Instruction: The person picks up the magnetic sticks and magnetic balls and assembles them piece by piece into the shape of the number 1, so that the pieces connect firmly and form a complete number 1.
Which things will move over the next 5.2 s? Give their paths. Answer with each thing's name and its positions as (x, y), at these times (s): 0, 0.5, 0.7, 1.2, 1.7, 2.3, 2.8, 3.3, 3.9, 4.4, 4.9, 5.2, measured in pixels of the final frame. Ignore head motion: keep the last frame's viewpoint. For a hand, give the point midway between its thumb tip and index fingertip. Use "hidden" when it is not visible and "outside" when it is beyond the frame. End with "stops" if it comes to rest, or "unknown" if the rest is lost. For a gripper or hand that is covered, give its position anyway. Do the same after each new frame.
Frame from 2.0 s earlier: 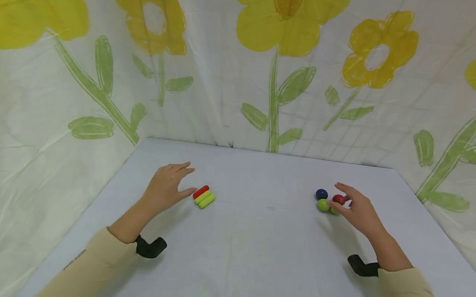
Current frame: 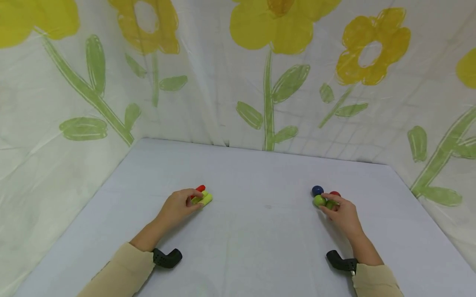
lime green magnetic stick: (205, 200) (207, 203) (207, 203) (208, 203) (208, 203) (209, 204) (227, 204) (251, 206) (269, 209) (268, 211) stops
left hand: (199, 203) (201, 206) (202, 206) (202, 206) (203, 206) (204, 207) (223, 208) (247, 209) (266, 213) (265, 215) stops

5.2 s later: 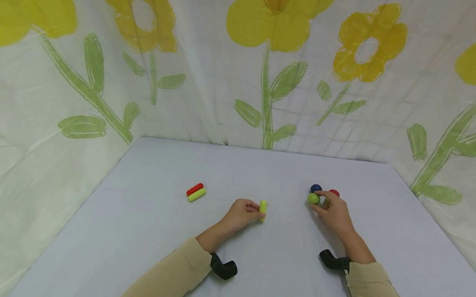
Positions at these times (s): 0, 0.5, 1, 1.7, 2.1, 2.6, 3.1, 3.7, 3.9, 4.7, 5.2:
green magnetic ball: (313, 199) (300, 195) (278, 189) (268, 190) (265, 192) (265, 193) (264, 195) (265, 196) stops
right hand: (311, 201) (298, 197) (275, 190) (265, 191) (263, 193) (262, 194) (261, 195) (262, 197) (262, 198) (263, 197) (284, 198)

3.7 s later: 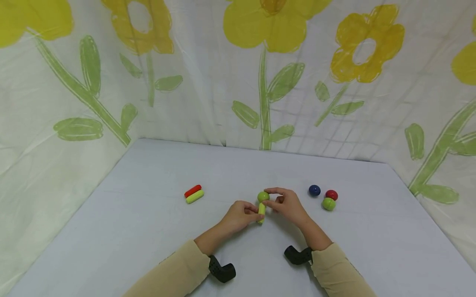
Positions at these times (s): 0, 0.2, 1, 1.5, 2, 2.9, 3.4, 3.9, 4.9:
green magnetic ball: (328, 204) (328, 204) (328, 204) (328, 204) (328, 204) (328, 204) (325, 205) (321, 205) (316, 207)
right hand: (261, 198) (261, 199) (262, 199) (283, 199) (305, 202) (328, 201) (323, 203) (318, 203) (312, 207)

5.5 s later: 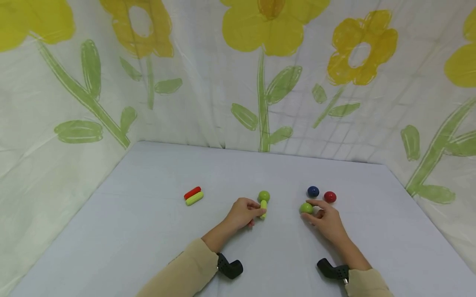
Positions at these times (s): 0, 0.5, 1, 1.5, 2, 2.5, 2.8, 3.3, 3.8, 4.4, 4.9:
green magnetic ball: (306, 210) (288, 213) (270, 222) (264, 224) stops
left hand: (261, 211) (262, 209) (261, 209) (261, 209) (261, 208) (260, 209) (252, 206) (239, 204) (224, 203) (197, 198) (191, 200)
right hand: (302, 209) (284, 213) (266, 223) (259, 226) stops

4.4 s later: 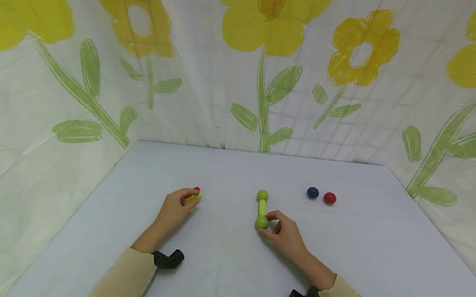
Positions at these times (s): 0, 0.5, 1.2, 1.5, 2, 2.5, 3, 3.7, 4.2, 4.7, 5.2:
lime green magnetic stick: (262, 208) (262, 208) (262, 208) (262, 208) (262, 207) (263, 205) (263, 201) (261, 196) stops
lime green magnetic stick: (193, 198) (193, 198) (197, 202) (198, 203) (199, 204) (209, 208) (223, 217) (246, 221) (249, 220) stops
green magnetic ball: (263, 196) (263, 196) (263, 196) (263, 196) (262, 195) (262, 192) (263, 190) (261, 185) stops
green magnetic ball: (262, 222) (262, 222) (261, 222) (262, 222) (261, 221) (262, 219) (262, 214) (260, 209) stops
left hand: (196, 199) (190, 200) (194, 204) (196, 205) (196, 205) (206, 210) (221, 216) (244, 220) (247, 218) stops
right hand: (259, 225) (259, 225) (259, 225) (259, 225) (259, 223) (260, 220) (260, 215) (259, 208) (259, 207) unknown

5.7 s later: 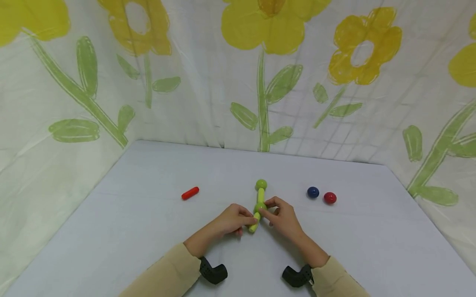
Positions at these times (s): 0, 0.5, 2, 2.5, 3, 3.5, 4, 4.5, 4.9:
right hand: (258, 208) (258, 209) (257, 209) (257, 208) (285, 194) (309, 188) (325, 188) (327, 193) (327, 195)

